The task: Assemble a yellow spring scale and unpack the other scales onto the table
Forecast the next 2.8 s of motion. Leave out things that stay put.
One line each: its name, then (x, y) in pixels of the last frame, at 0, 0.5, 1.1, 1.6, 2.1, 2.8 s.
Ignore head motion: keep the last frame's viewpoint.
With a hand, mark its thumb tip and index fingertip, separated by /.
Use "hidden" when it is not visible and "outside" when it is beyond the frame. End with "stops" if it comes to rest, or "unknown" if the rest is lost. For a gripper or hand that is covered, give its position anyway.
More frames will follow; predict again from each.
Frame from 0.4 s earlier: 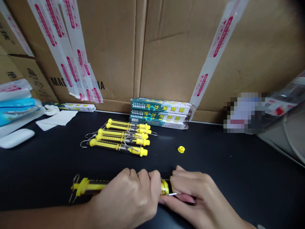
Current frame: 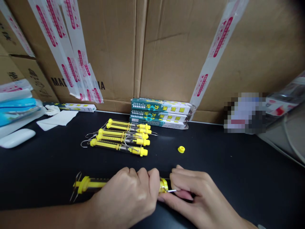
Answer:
yellow spring scale: (121, 185) (120, 181) (119, 180) (119, 180) (127, 185) (128, 184)
metal wire handle loop: (173, 187) (170, 175) (188, 144) (199, 159) (202, 161) hidden
left hand: (142, 179)/(148, 190) (136, 177)/(144, 176) (144, 180)/(145, 170) (146, 183)/(146, 171) (146, 175)/(163, 161) (149, 180)/(164, 171)
right hand: (158, 190)/(191, 201) (156, 189)/(184, 192) (200, 141)/(190, 145) (205, 154)/(199, 159) (194, 159)/(166, 154) (187, 161)/(163, 166)

